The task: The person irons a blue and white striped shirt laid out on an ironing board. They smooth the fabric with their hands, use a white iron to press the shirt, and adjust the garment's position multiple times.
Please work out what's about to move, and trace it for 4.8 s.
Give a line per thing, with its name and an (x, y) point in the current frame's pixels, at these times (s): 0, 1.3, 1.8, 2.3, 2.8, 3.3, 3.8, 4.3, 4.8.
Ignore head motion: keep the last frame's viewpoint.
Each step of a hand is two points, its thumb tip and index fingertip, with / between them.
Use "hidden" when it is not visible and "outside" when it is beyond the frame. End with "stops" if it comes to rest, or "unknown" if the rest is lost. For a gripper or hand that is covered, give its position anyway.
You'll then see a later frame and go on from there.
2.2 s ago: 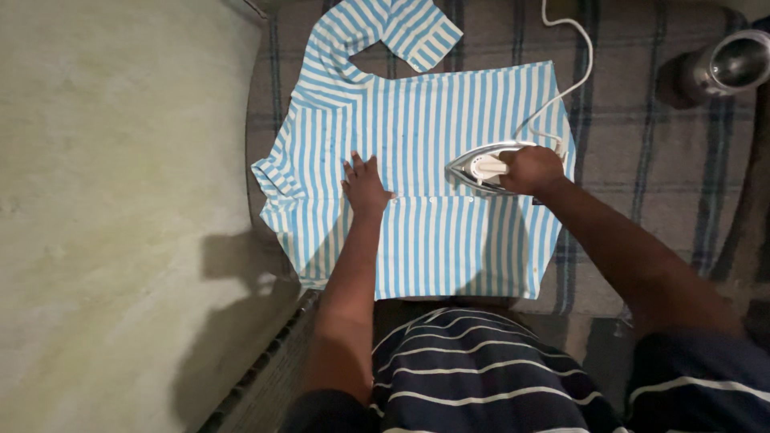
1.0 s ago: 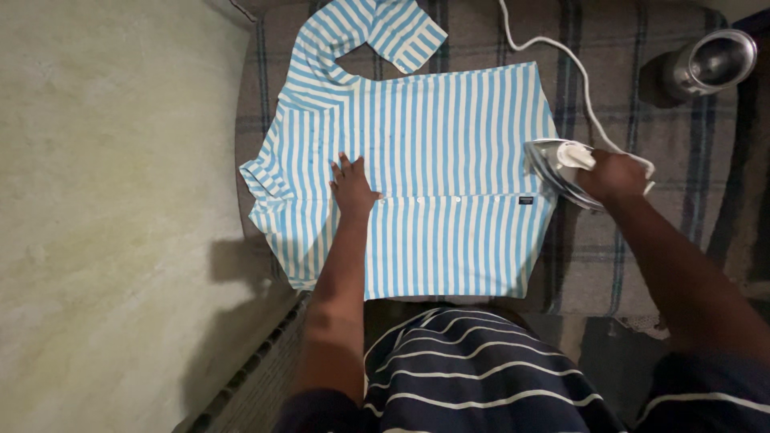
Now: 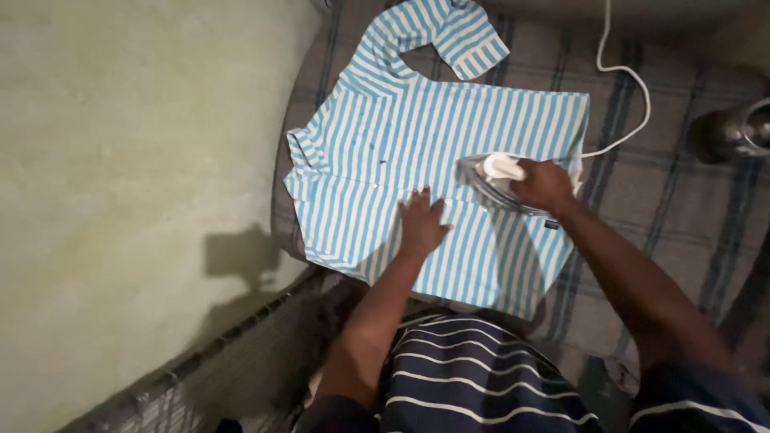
white electric iron: (515, 180) (502, 139) (502, 139) (501, 135) (498, 140) (592, 117) (582, 151) (490, 184) (568, 202)
left hand: (451, 225)/(440, 197) (446, 236)/(439, 199) (449, 233)/(439, 197) (448, 220)/(440, 198) (419, 190)/(387, 147) (419, 189)/(384, 146) (411, 190)/(389, 158) (412, 197)/(384, 159) (410, 198)/(382, 159)
right hand: (515, 184)/(516, 165) (508, 215)/(513, 191) (558, 188)/(554, 170) (514, 153)/(520, 119) (500, 143)/(503, 132) (588, 115)/(605, 105) (579, 153)/(592, 141) (489, 184)/(490, 172) (562, 208)/(574, 195)

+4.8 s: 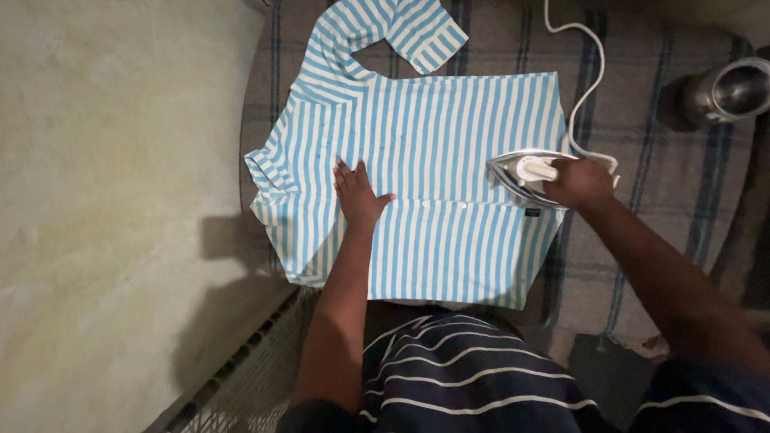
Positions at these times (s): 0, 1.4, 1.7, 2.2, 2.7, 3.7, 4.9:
white electric iron: (550, 177) (453, 119) (452, 112) (455, 108) (452, 121) (384, 158) (351, 165)
left hand: (392, 197)/(357, 161) (439, 231)/(430, 200) (422, 211)/(414, 188) (417, 216)/(397, 184) (381, 199)/(370, 188) (335, 186)/(282, 153) (296, 177)/(268, 148)
right hand: (547, 186)/(556, 170) (443, 112)/(447, 101) (444, 104)/(448, 97) (440, 104)/(446, 99) (441, 121)/(443, 104) (372, 159)/(370, 146) (338, 172)/(338, 163)

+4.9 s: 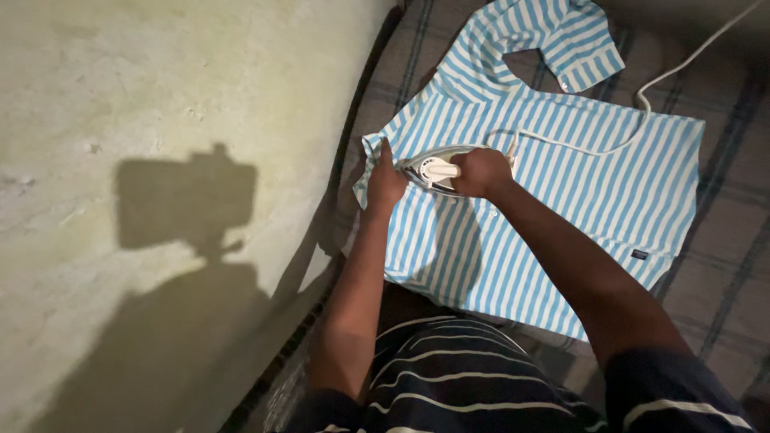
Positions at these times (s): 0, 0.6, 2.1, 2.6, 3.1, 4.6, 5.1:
white electric iron: (452, 172) (477, 184) (593, 213) (657, 237) (729, 242) (424, 144) (424, 139)
blue and white striped shirt: (522, 202) (522, 202) (522, 202) (522, 202) (522, 202) (522, 202) (507, 178)
left hand: (401, 171)/(382, 136) (401, 172)/(389, 142) (396, 175)/(386, 149) (398, 178)/(385, 148) (399, 180)/(385, 149) (413, 194)/(399, 169) (366, 128)/(354, 116)
right hand: (455, 179)/(453, 169) (477, 192)/(478, 179) (599, 225)/(597, 211) (663, 249)/(665, 234) (730, 247)/(748, 236) (418, 148)/(427, 133) (417, 146)/(428, 129)

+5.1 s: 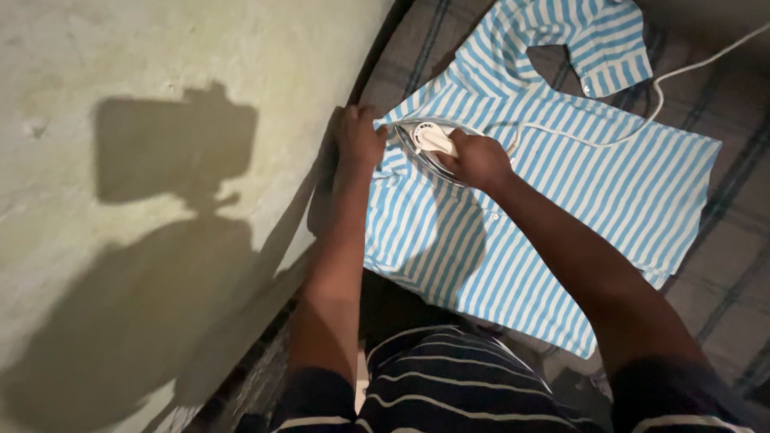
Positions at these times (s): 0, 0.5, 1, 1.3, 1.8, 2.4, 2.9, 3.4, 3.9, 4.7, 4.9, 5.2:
white electric iron: (448, 149) (447, 148) (456, 139) (468, 124) (459, 143) (436, 154) (434, 156) (426, 150) (445, 160) (556, 159) (562, 198) (520, 190)
left hand: (385, 126)/(373, 110) (380, 123)/(372, 125) (377, 121)/(370, 124) (377, 121)/(368, 124) (380, 127)/(367, 133) (368, 149)/(350, 137) (361, 200)/(334, 195) (372, 201)/(335, 194) (371, 203)/(335, 195) (361, 204)/(329, 199) (436, 216)/(426, 202) (455, 221)/(451, 208)
right hand: (439, 157)/(453, 138) (440, 156)/(453, 140) (448, 144)/(466, 130) (460, 120)/(482, 114) (452, 153)/(468, 133) (427, 161)/(444, 144) (426, 158)/(445, 143) (414, 147)/(435, 137) (430, 158)/(453, 145) (538, 173)/(556, 155) (549, 204)/(563, 190) (516, 194)/(527, 176)

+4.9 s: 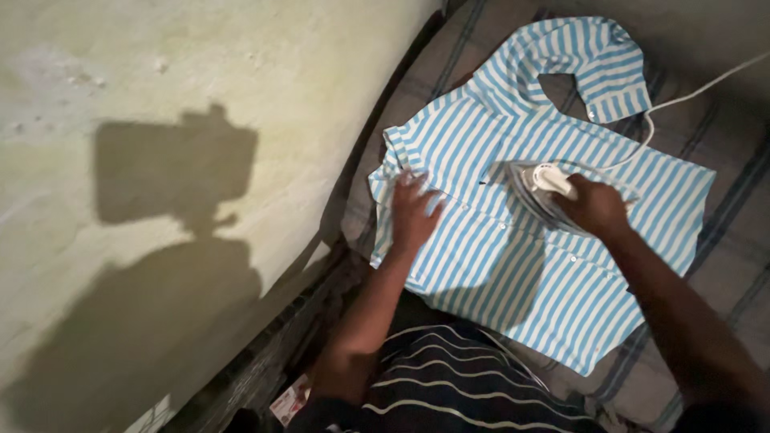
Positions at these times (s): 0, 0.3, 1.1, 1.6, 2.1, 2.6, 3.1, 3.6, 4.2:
white electric iron: (563, 195) (526, 184) (534, 137) (582, 129) (587, 134) (637, 159) (713, 194) (761, 259) (708, 255)
left hand: (442, 204)/(434, 192) (461, 210)/(457, 197) (475, 101)/(460, 66) (464, 81)/(460, 67) (458, 78)/(455, 74) (456, 81)/(452, 76) (454, 82)/(451, 80) (460, 86)/(453, 86) (479, 235)/(482, 227)
right hand: (550, 199)/(564, 189) (520, 190)/(531, 174) (520, 150)/(539, 143) (569, 143)/(587, 149) (576, 149)/(591, 153) (620, 167)/(633, 177) (698, 193)/(713, 206) (748, 261)/(765, 271) (678, 257)/(692, 242)

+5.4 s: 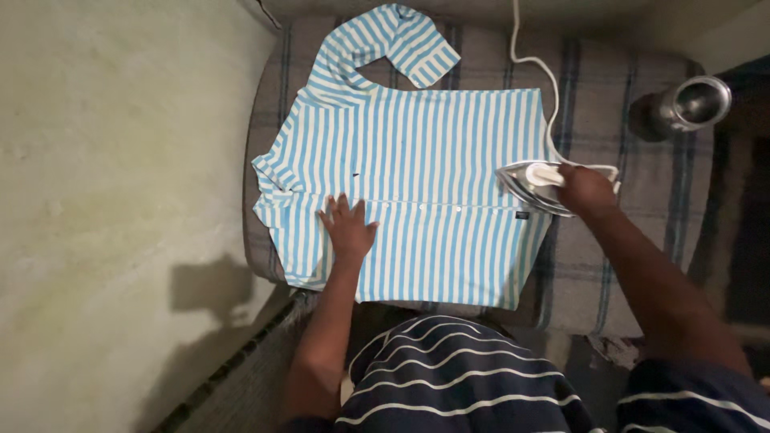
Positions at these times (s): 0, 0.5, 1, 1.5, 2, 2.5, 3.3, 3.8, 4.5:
white electric iron: (556, 186) (647, 178) (677, 198) (678, 204) (671, 213) stops
left hand: (375, 223)/(360, 201) (410, 261)/(403, 247) (413, 265)/(408, 253) (403, 267)/(399, 256) (377, 251)/(376, 241) (329, 240)/(329, 230) (347, 232)/(346, 225) (317, 208)/(313, 202) (286, 199)/(280, 186)
right hand: (563, 190)/(560, 172) (655, 171)/(657, 166) (666, 193)/(668, 186) (649, 195)/(661, 189) (576, 266)/(596, 258) (499, 276)/(521, 266) (491, 271)/(494, 262) (536, 234)/(533, 239) (543, 211)/(545, 219)

